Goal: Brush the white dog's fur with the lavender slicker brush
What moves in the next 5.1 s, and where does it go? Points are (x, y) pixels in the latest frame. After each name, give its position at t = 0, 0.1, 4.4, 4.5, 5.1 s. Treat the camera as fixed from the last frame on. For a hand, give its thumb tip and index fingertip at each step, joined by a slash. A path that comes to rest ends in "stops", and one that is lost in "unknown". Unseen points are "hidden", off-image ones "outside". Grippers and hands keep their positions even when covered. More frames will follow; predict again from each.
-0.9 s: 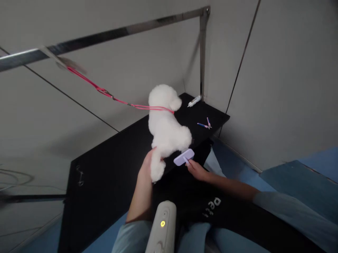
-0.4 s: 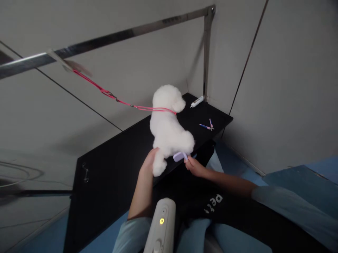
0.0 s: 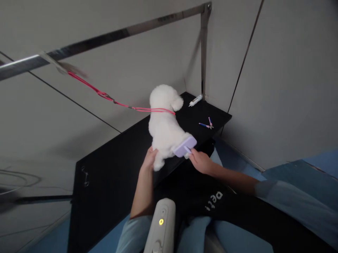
lavender slicker brush: (185, 147) (191, 161) (180, 170) (179, 176) (179, 182)
right hand: (188, 157)/(189, 158) (195, 167)/(196, 171) (182, 171)/(187, 177) (182, 173)/(187, 179) (183, 181)/(189, 187)

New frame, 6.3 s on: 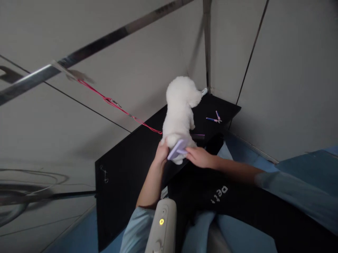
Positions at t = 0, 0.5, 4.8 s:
lavender slicker brush: (177, 150) (190, 143) (206, 183)
left hand: (171, 137)/(169, 137) (169, 137)/(168, 136) (172, 147)/(183, 143)
right hand: (189, 159)/(190, 161) (191, 147)/(194, 150) (217, 195)/(208, 189)

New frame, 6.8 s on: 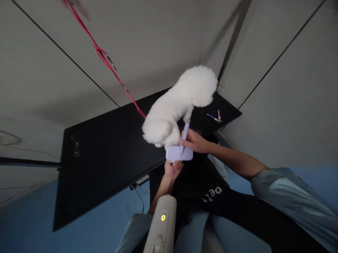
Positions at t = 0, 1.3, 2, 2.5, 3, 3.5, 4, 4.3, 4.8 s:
lavender slicker brush: (181, 150) (186, 167) (185, 153) (185, 156) (182, 160) (180, 164) (179, 157) (178, 162) (184, 145)
left hand: (173, 152)/(174, 166) (181, 172)/(178, 166) (187, 169)/(184, 169) (185, 165)/(186, 171) (184, 170)/(184, 177) (171, 171)/(174, 181) (165, 174)/(168, 185) (164, 172)/(166, 184) (167, 167)/(169, 178)
right hand: (181, 138)/(184, 134) (182, 154)/(185, 148) (177, 151)/(183, 147) (176, 152)/(182, 148) (177, 151)/(182, 145) (182, 148)/(185, 147) (184, 147)/(185, 146) (183, 142)/(185, 142) (187, 137)/(188, 138)

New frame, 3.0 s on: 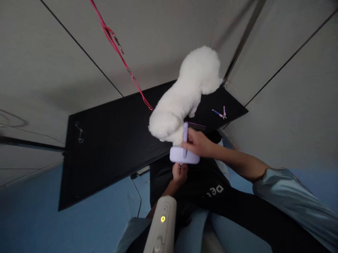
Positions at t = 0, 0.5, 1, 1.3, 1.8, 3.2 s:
lavender slicker brush: (185, 152) (183, 155) (182, 149) (181, 153) (188, 137) (179, 165)
left hand: (185, 162)/(185, 169) (172, 162)/(175, 172) (166, 165)/(168, 175) (165, 163)/(166, 174) (169, 158)/(170, 169) (185, 169)/(183, 174)
right hand: (181, 142)/(186, 136) (186, 140)/(189, 139) (187, 139)/(189, 138) (187, 134)/(189, 134) (192, 129)/(192, 131) (168, 153)/(175, 149)

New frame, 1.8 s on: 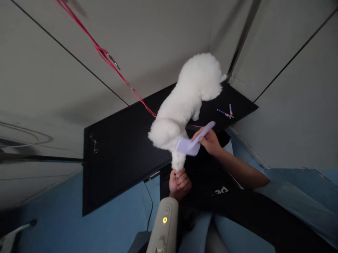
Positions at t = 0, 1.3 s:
lavender slicker brush: (191, 145) (183, 177)
left hand: (174, 167)/(177, 177) (192, 176)/(191, 181)
right hand: (194, 137)/(195, 138) (171, 165)/(178, 161)

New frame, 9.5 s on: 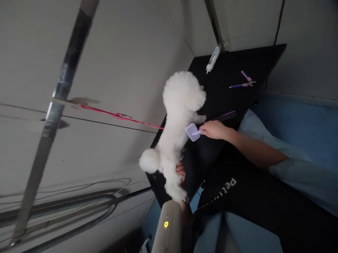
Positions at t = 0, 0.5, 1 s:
lavender slicker brush: (194, 132) (184, 147) (196, 124)
right hand: (195, 138)/(195, 139) (196, 141)/(197, 142) (197, 127)/(197, 129)

